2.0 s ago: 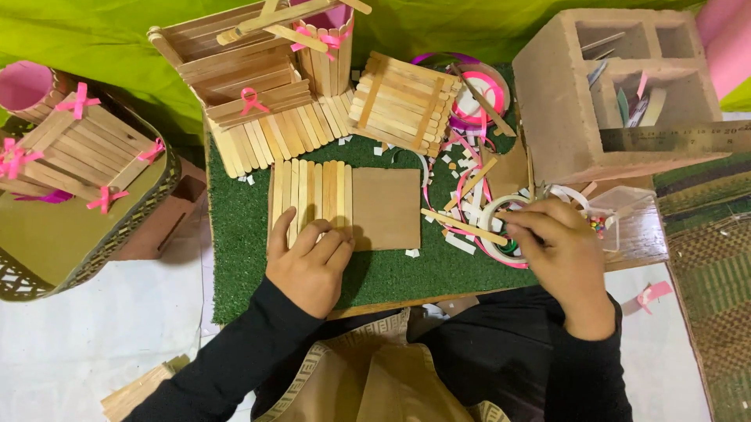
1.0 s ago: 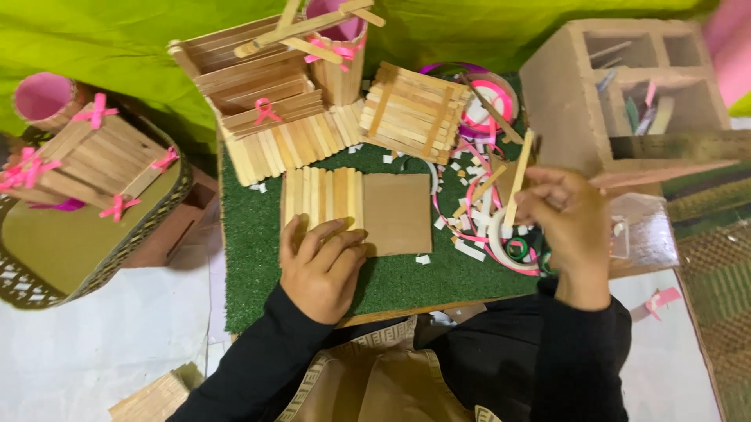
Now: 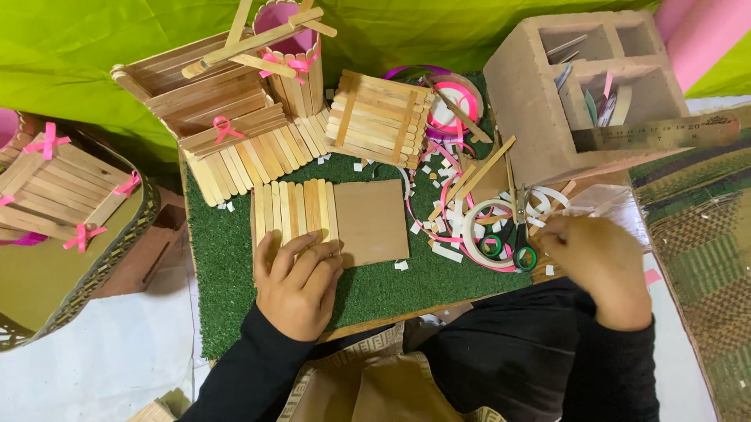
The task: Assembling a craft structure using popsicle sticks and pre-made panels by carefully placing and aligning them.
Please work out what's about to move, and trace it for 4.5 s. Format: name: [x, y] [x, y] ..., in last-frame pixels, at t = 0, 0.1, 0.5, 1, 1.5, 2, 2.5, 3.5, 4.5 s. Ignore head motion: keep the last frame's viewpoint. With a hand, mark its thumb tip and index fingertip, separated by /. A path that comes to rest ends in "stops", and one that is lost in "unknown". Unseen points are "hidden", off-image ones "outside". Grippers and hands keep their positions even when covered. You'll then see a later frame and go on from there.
wooden popsicle stick: hidden hidden hidden hidden hidden [529, 153] [352, 237] [342, 216] [342, 211]
left hand: [335, 261]/[339, 262] [336, 260]/[339, 259] [337, 261]/[339, 263] [334, 259]/[339, 258] [343, 260]/[342, 258] [343, 271]/[339, 266] [355, 267]/[363, 263] [337, 250]/[335, 257] [343, 251]/[339, 257]
right hand: [553, 235]/[547, 253] [538, 237]/[529, 243] [535, 216]/[532, 215] [571, 208]/[568, 215] [570, 178]/[571, 188] [554, 198]/[566, 167] [377, 281]/[376, 263] [348, 203]/[339, 174] [347, 198]/[340, 177]

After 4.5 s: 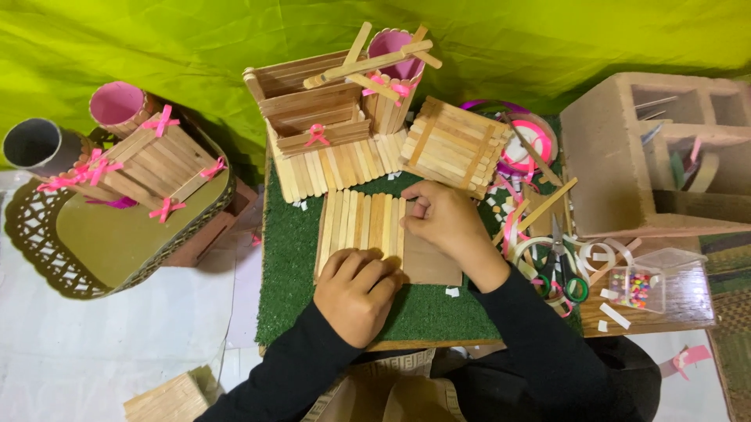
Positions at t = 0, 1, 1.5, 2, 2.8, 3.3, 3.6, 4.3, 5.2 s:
wooden popsicle stick: hidden hidden hidden [650, 110] [416, 234] [420, 230] [411, 235] [407, 241] [406, 240]
left hand: [404, 271]/[399, 276] [409, 283]/[403, 280] [407, 281]/[401, 282] [407, 279]/[402, 278] [395, 284]/[395, 284] [399, 281]/[396, 282] stops
right hand: [407, 220]/[403, 198] [646, 122]/[642, 108] [654, 120]/[660, 117] [668, 119]/[688, 95] [420, 244]/[419, 183] [427, 242]/[424, 184] [421, 243]/[414, 189] [414, 249]/[409, 199] [415, 248]/[410, 203]

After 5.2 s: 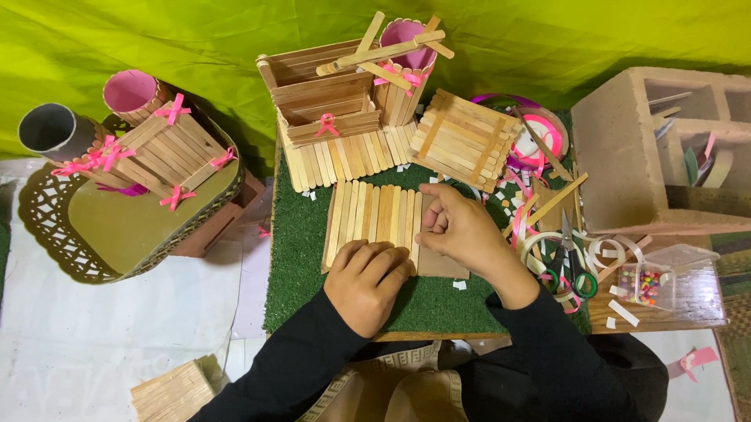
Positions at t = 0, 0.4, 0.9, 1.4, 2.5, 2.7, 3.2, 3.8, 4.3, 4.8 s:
wooden popsicle stick: hidden hidden hidden hidden [669, 106] [687, 42] [497, 178] [431, 211] [451, 213] [437, 232]
wooden popsicle stick: hidden hidden hidden hidden hidden [665, 54] [501, 196] stops
left hand: [411, 265]/[412, 264] [416, 272]/[419, 266] [406, 286]/[420, 266] [405, 283]/[425, 259] [404, 285]/[425, 260] [405, 283]/[424, 264] [404, 279]/[415, 266] [398, 281]/[409, 261] [406, 279]/[414, 259] [408, 281]/[415, 271]
right hand: [425, 237]/[421, 192] [420, 238]/[414, 196] [708, 59]/[694, 72] [672, 108]/[674, 106] [692, 107]/[714, 109] [738, 50]/[734, 37] [512, 190]/[514, 182] [450, 236]/[449, 221] [452, 239]/[455, 238] [431, 252]/[449, 178]

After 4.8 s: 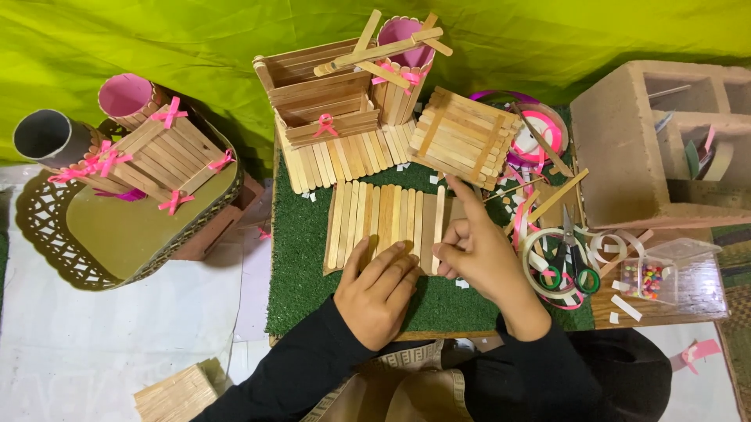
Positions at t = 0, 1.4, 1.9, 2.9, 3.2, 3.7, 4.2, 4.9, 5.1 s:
wooden popsicle stick: [509, 190] [509, 190] [509, 190] [482, 197] [477, 199] [478, 201] [478, 204] [480, 236] [448, 235]
left hand: [411, 280]/[418, 269] [410, 281]/[421, 269] [411, 286]/[426, 263] [417, 265]/[414, 277] [413, 263]/[415, 272] [417, 264]/[419, 266] [417, 263]/[417, 268] [424, 266]/[421, 269] [424, 261]/[424, 267]
right hand: [433, 250]/[449, 175] [426, 231]/[422, 188] [425, 232]/[429, 178] [477, 211]/[463, 193] [497, 198]/[482, 193] [505, 205]/[492, 200] [494, 200]/[485, 203] [481, 215]/[471, 191] [453, 213]/[448, 185]

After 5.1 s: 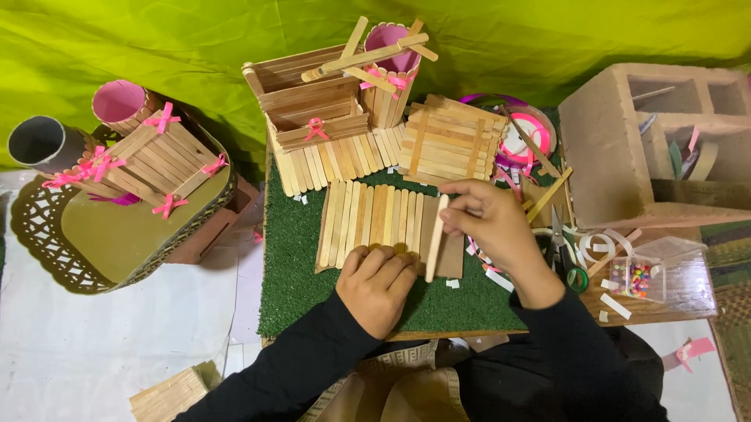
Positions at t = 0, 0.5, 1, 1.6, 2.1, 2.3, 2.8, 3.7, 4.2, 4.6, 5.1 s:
wooden popsicle stick: hidden hidden hidden hidden hidden hidden hidden hidden hidden [671, 91] [527, 181]
left hand: [416, 264]/[416, 269] [422, 264]/[420, 268] [423, 268]/[420, 270] [417, 273]/[423, 268] [429, 291]/[424, 277] [426, 285]/[419, 280] [423, 280]/[419, 288] [425, 272]/[423, 277] [427, 275]/[427, 274] [424, 275]/[425, 275] [420, 267]/[421, 271]
right hand: [445, 216]/[439, 189] [430, 213]/[430, 189] [430, 213]/[427, 194] [425, 212]/[425, 211] [433, 235]/[422, 213] [470, 208]/[443, 205] [629, 89]/[636, 80] [644, 110]/[640, 89] [648, 111]/[628, 99] [674, 76]/[661, 81] [524, 188]/[529, 182]

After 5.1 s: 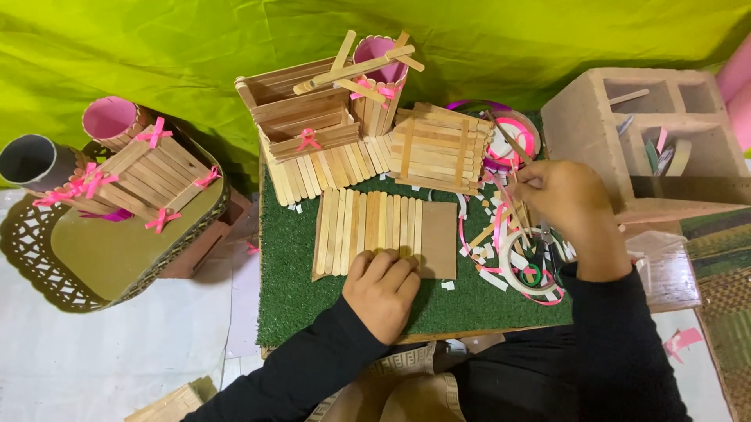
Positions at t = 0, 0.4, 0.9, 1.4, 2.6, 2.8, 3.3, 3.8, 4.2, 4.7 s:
wooden popsicle stick: [514, 182] [474, 220] [425, 238] stops
wooden popsicle stick: [507, 205] [505, 208] [503, 211] [503, 211] [503, 211] [504, 205] [507, 187] [435, 239] stops
left hand: [414, 269]/[416, 272] [417, 268]/[417, 272] [421, 264]/[418, 270] [425, 268]/[420, 270] [424, 291]/[429, 272] [423, 276]/[426, 264] [418, 265]/[416, 284] [427, 267]/[425, 273] [428, 270]/[433, 265] [424, 271]/[428, 272]
right hand: [512, 188]/[516, 183] [472, 207]/[482, 155] [425, 222]/[424, 196] [423, 221]/[420, 195] [430, 245]/[424, 214] [488, 209]/[468, 186] [516, 200]/[514, 173] [437, 215]/[436, 198] [433, 217]/[434, 199] [431, 216]/[431, 201]

